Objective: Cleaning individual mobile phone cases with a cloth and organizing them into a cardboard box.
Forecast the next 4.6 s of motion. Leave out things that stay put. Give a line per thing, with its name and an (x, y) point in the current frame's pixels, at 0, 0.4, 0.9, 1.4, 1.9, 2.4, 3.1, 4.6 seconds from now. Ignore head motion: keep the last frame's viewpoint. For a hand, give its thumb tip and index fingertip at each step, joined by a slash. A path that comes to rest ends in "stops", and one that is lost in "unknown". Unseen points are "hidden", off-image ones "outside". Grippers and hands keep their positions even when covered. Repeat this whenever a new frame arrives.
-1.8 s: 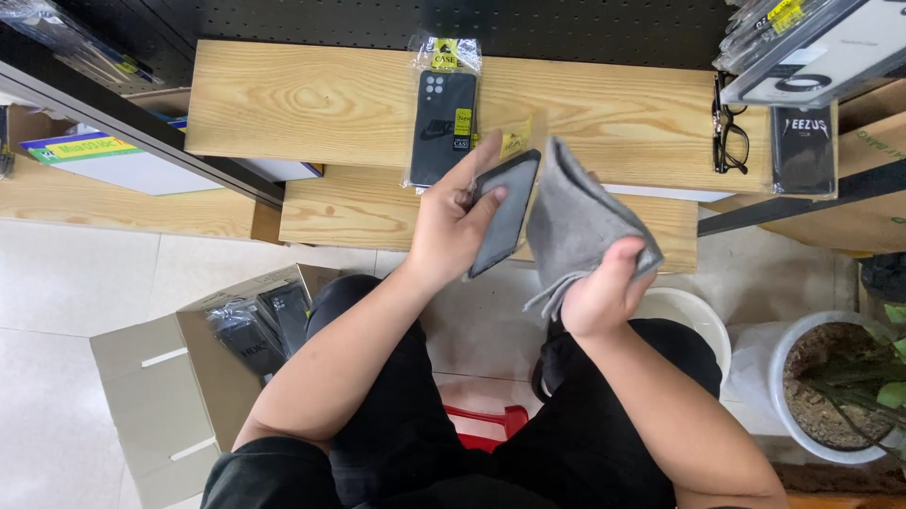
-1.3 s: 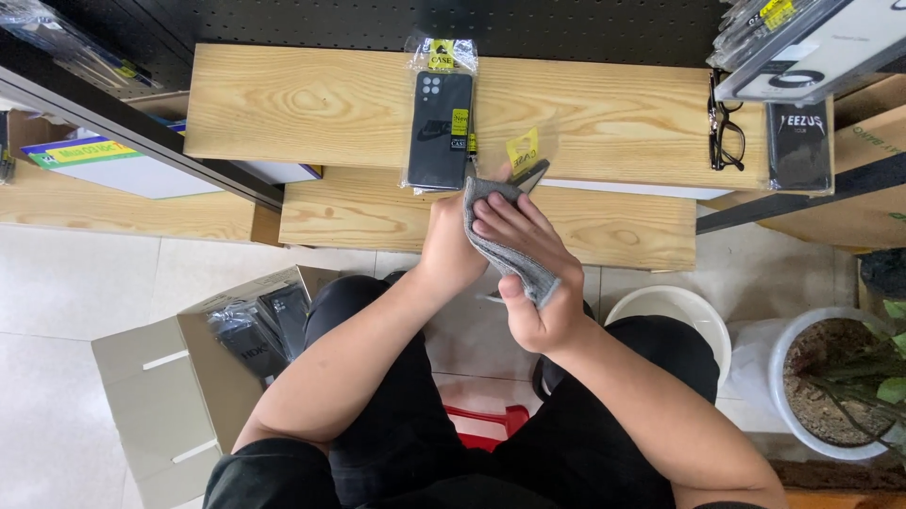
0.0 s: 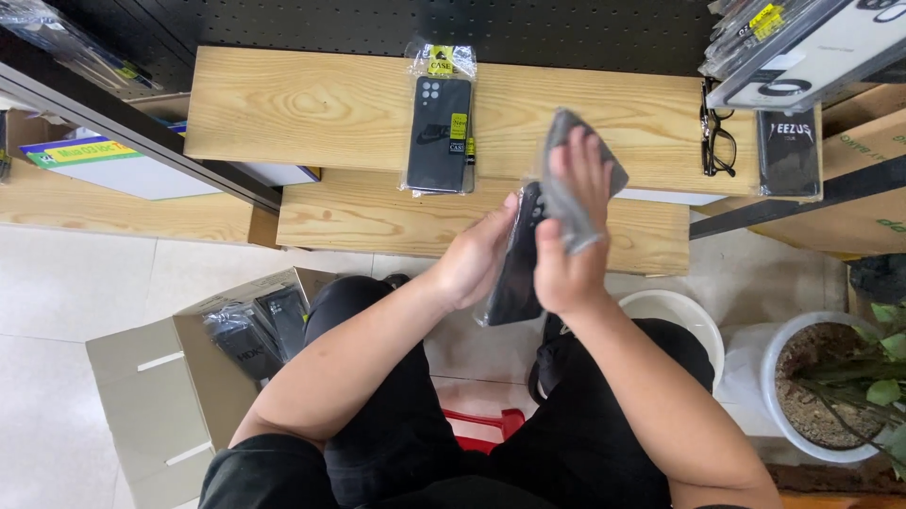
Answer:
gray cleaning cloth: (578, 177) (473, 231) (584, 309) (596, 361) (560, 342) (557, 336) (546, 336) (560, 332)
black phone case in plastic sleeve: (517, 259) (447, 148) (212, 241) (235, 293) (240, 310) (252, 328) stops
left hand: (516, 188)/(550, 188) (424, 142)/(458, 138) (199, 217)/(220, 209) (240, 290)/(239, 275) (269, 343)/(254, 328) (276, 357)/(269, 350) (271, 347)/(261, 347) (276, 366)/(270, 371)
right hand: (544, 225)/(558, 145) (425, 302)/(410, 249) (599, 291)/(597, 300) (643, 328)/(642, 317) (577, 321)/(589, 291) (575, 310)/(578, 286) (568, 313)/(567, 274) (578, 314)/(587, 280)

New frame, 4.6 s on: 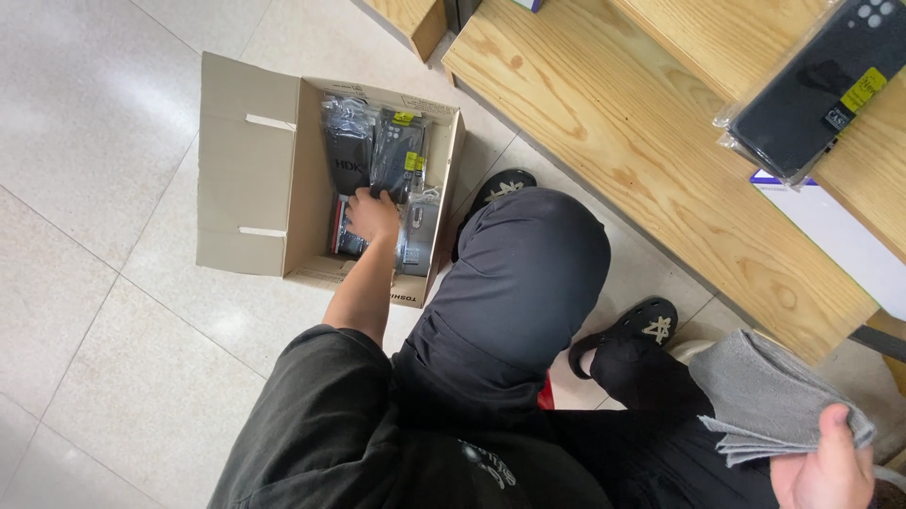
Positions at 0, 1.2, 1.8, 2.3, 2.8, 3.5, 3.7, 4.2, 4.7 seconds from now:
gray cleaning cloth: (772, 396) (789, 406) (785, 402) (783, 402) (785, 402) (797, 405) (791, 394) (885, 336) outside
black phone case in plastic sleeve: (398, 154) (406, 162) (399, 157) (400, 157) (403, 157) (413, 170) stops
left hand: (379, 193)/(370, 193) (379, 190)/(379, 182) (382, 186)/(379, 191) (373, 187)/(371, 193) (398, 211)/(393, 181) (402, 228)/(376, 190) (395, 202)/(373, 173) outside outside
right hand: (833, 407)/(855, 372) (875, 432)/(861, 393) (867, 427)/(864, 383) (861, 421)/(875, 381) (865, 425)/(864, 383) (881, 435)/(891, 384) (886, 412)/(851, 379) outside outside

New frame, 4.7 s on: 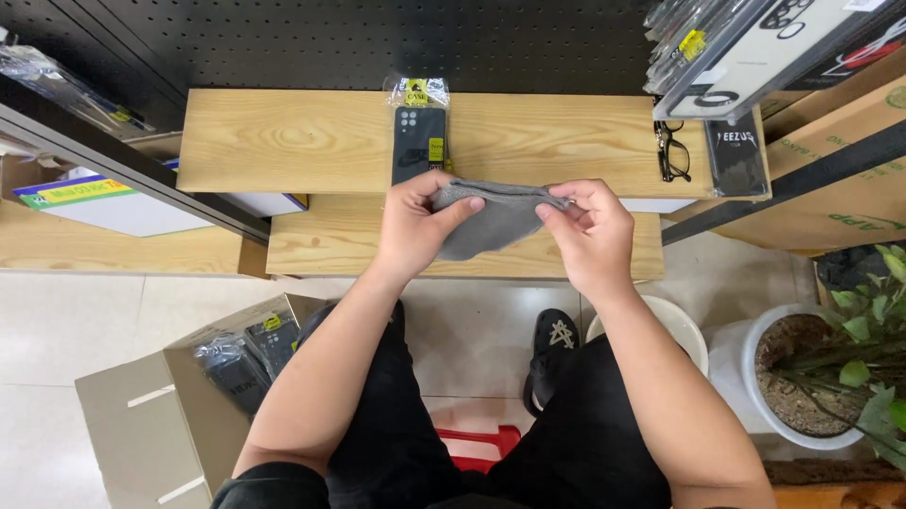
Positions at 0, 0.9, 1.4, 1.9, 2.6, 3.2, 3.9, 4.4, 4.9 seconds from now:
gray cleaning cloth: (495, 216) (492, 213) (493, 224) (513, 249) (501, 251) (505, 252) (514, 251) (546, 232) (540, 230)
black phone case in plastic sleeve: (419, 144) (419, 144) (419, 144) (419, 144) (419, 144) (419, 144) (419, 144) (447, 150) (434, 143)
left hand: (477, 200)/(470, 195) (475, 200)/(462, 192) (480, 218)/(480, 195) (490, 203)/(487, 186) outside outside outside (447, 180)/(405, 166) (420, 155)/(410, 152)
right hand: (548, 211)/(559, 195) (558, 206)/(554, 196) (542, 216)/(546, 195) (525, 236)/(518, 231) (509, 242)/(506, 235) (512, 247)/(513, 245) (523, 245)/(533, 257) (558, 222)/(560, 232) (545, 217)/(545, 220)

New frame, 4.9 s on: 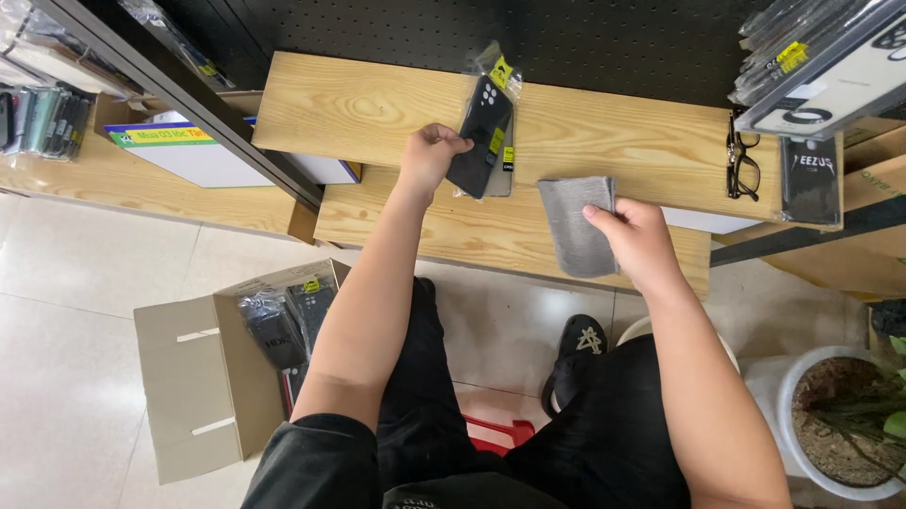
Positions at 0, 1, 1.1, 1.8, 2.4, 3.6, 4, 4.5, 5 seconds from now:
gray cleaning cloth: (579, 225) (570, 177) (576, 192) (532, 225) (532, 235) (637, 198) (569, 184) (505, 236) (622, 205)
black phone case in plastic sleeve: (481, 136) (554, 229) (554, 258) (538, 173) (536, 174) (545, 218) (530, 243) (494, 148) (529, 192)
left hand: (468, 145)/(458, 141) (558, 238)/(575, 209) (550, 253)/(576, 227) (492, 189)/(534, 173) (493, 182)/(534, 174) (536, 215)/(538, 178) (523, 202)/(556, 185) (463, 163)/(477, 134) (509, 180)/(523, 147)
right hand: (586, 211)/(585, 215) (558, 217)/(562, 174) (545, 230)/(563, 162) (495, 266)/(493, 209) (484, 278)/(482, 223) (676, 158)/(652, 169) (531, 223)/(545, 164) (481, 288)/(463, 244) (656, 220)/(641, 190)

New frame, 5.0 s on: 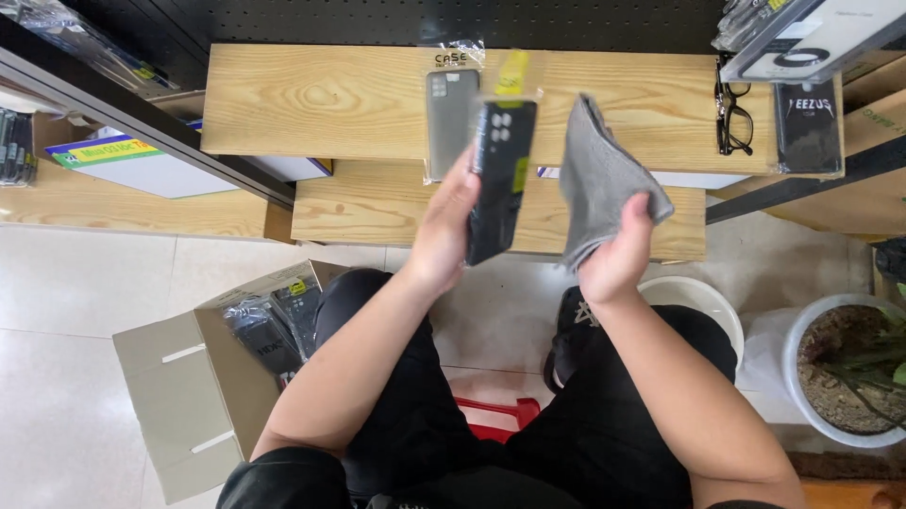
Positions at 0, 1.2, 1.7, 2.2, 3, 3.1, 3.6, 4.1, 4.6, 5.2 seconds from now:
gray cleaning cloth: (604, 181) (511, 254) (549, 242) (553, 244) (586, 198) (584, 199) (523, 255) (601, 191) (560, 219) (572, 189)
black phone case in plastic sleeve: (500, 178) (424, 132) (489, 160) (507, 190) (501, 187) (507, 191) (487, 165) (510, 180) (468, 145) (515, 190)
left hand: (476, 169)/(489, 128) (402, 141)/(404, 106) (504, 208)/(511, 199) (535, 195)/(526, 208) (522, 219)/(528, 211) (530, 218)/(533, 205) (515, 185)/(519, 172) (537, 212)/(543, 215) (472, 176)/(471, 141) (512, 218)/(530, 184)
right hand: (643, 196)/(625, 162) (554, 213)/(508, 206) (578, 186)/(545, 177) (567, 203)/(549, 203) (634, 170)/(593, 148) (626, 180)/(586, 156) (535, 214)/(515, 203) (643, 170)/(599, 140) (563, 227)/(543, 173) (564, 215)/(547, 152)

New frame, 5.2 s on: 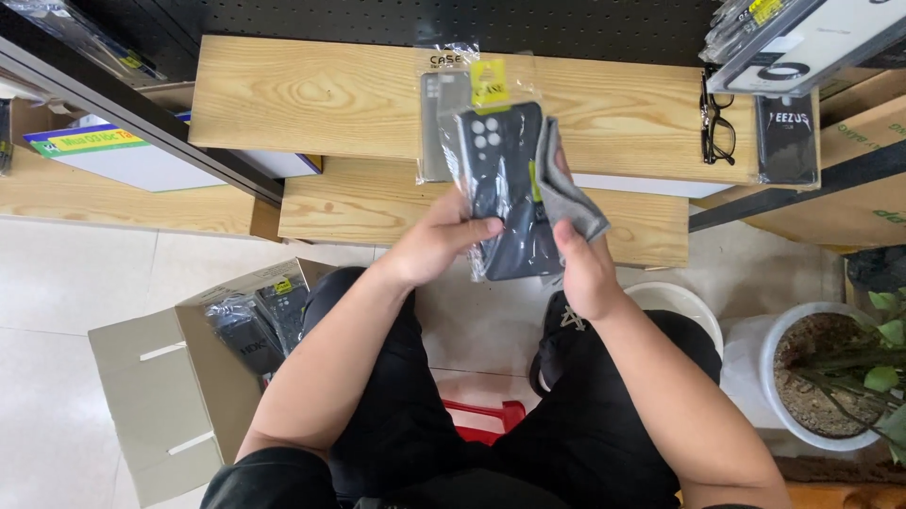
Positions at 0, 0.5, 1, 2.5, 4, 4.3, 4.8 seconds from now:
gray cleaning cloth: (566, 191) (571, 211) (593, 179) (557, 202) (469, 283) (469, 286) (478, 269)
black phone case in plastic sleeve: (510, 191) (431, 118) (528, 220) (498, 196) (445, 166) (443, 161) (454, 168)
left hand: (506, 218)/(524, 186) (435, 152)/(435, 127) (517, 251)/(532, 224) (494, 188)/(494, 134) (431, 155)/(425, 105) (434, 163)/(414, 110) (444, 177)/(434, 118)
right hand: (559, 215)/(543, 154) (608, 200)/(575, 165) (602, 185)/(589, 150) (561, 206)/(554, 138) (471, 305)/(447, 239) (472, 309)/(454, 243) (497, 301)/(460, 228)

